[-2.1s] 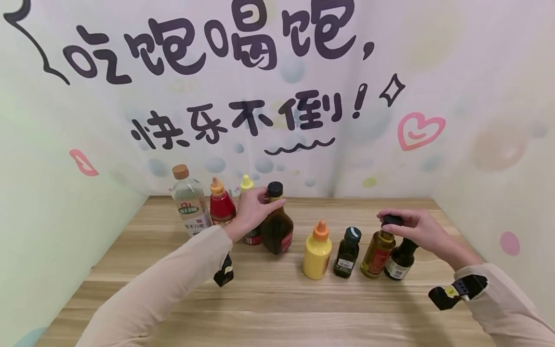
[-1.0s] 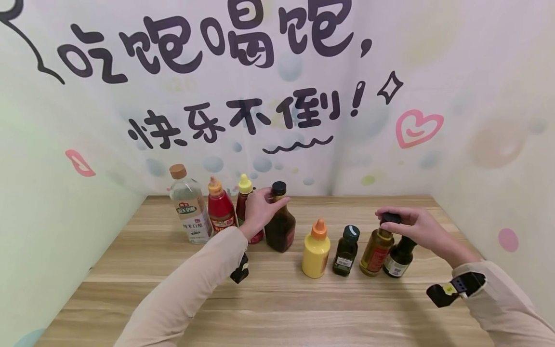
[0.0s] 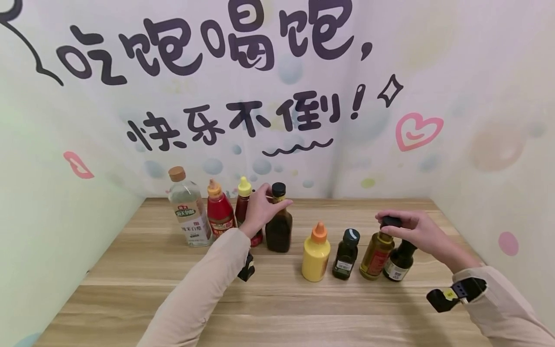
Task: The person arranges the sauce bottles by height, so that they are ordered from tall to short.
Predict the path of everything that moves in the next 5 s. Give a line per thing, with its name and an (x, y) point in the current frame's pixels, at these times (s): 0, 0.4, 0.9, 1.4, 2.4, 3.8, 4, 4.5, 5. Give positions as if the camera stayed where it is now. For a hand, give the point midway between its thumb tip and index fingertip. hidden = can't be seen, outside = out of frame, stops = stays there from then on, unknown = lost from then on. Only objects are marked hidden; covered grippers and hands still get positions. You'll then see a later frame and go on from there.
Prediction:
golden oil bottle with red label: (377, 252) (378, 250) (377, 251) (378, 251) (384, 239) (327, 210) (320, 211) (311, 216) (309, 217)
right hand: (379, 221) (379, 221) (380, 224) (381, 223) (387, 210) (323, 184) (317, 187) (307, 192) (304, 193)

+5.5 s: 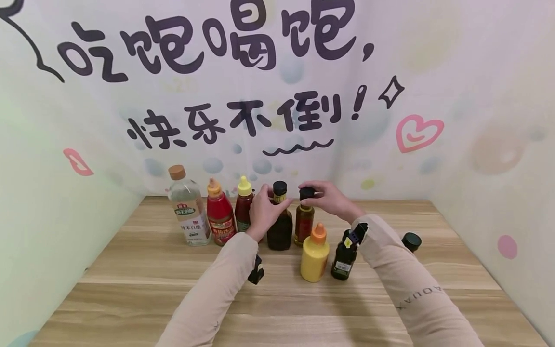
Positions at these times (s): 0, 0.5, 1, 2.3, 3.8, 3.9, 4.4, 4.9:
small round dark bottle with white label: (410, 243) (410, 243) (410, 243) (410, 243) (410, 243) (407, 259) (403, 258) (403, 259)
left hand: (283, 197) (283, 196) (283, 196) (275, 205) (323, 236) stops
right hand: (299, 194) (299, 195) (299, 194) (341, 184) (402, 234) stops

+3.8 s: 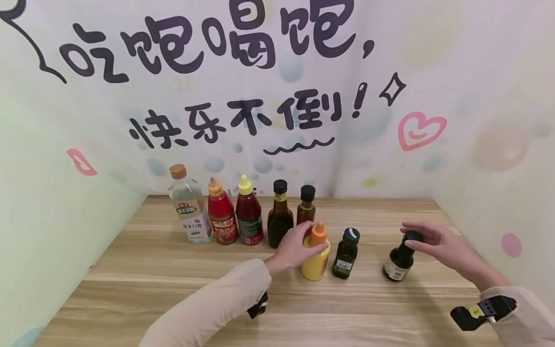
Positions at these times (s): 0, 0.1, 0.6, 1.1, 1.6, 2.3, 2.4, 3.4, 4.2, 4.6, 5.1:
yellow squeeze bottle with orange cap: (317, 254) (316, 255) (316, 254) (316, 254) (318, 253) (320, 243) (321, 243) (330, 232) (335, 229) stops
left hand: (323, 234) (323, 236) (322, 238) (322, 237) (324, 236) (326, 227) (328, 226) (336, 217) (339, 212) stops

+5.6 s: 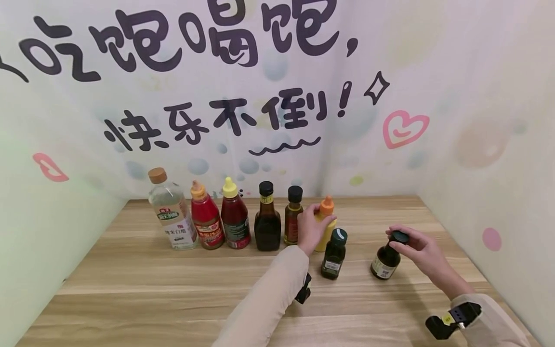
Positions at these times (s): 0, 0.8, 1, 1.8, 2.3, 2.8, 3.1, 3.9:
left hand: (329, 211) (329, 211) (330, 211) (324, 214) (339, 229) (346, 234) (346, 236) (343, 238)

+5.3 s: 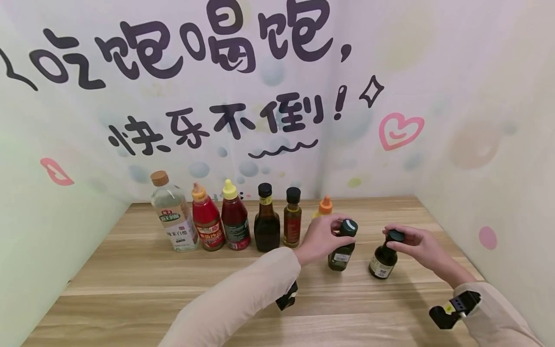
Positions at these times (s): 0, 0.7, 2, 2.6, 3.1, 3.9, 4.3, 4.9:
small square dark green bottle: (343, 247) (351, 239) (348, 232) stops
small round dark bottle with white label: (384, 257) (385, 258) (384, 258) (384, 256) (384, 257) (384, 256) (385, 252) (380, 239)
left hand: (353, 229) (359, 222) (354, 215) stops
right hand: (386, 236) (386, 236) (385, 236) (385, 236) (384, 236) (384, 235) (384, 230) (376, 218)

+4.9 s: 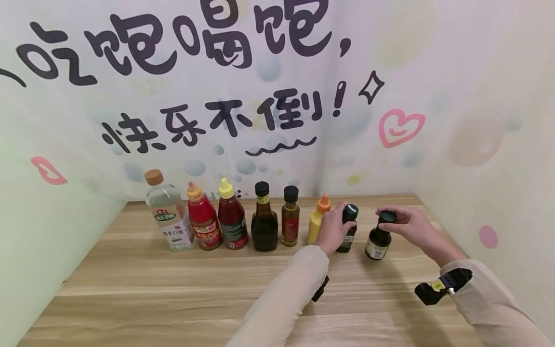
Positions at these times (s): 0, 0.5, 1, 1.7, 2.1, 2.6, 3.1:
small round dark bottle with white label: (379, 239) (371, 235) (367, 232) stops
left hand: (352, 213) (352, 213) (352, 212) (351, 212) (352, 210) (354, 212) (330, 217)
right hand: (375, 217) (367, 214) (363, 211) (364, 210) (367, 204) (381, 203) (393, 202)

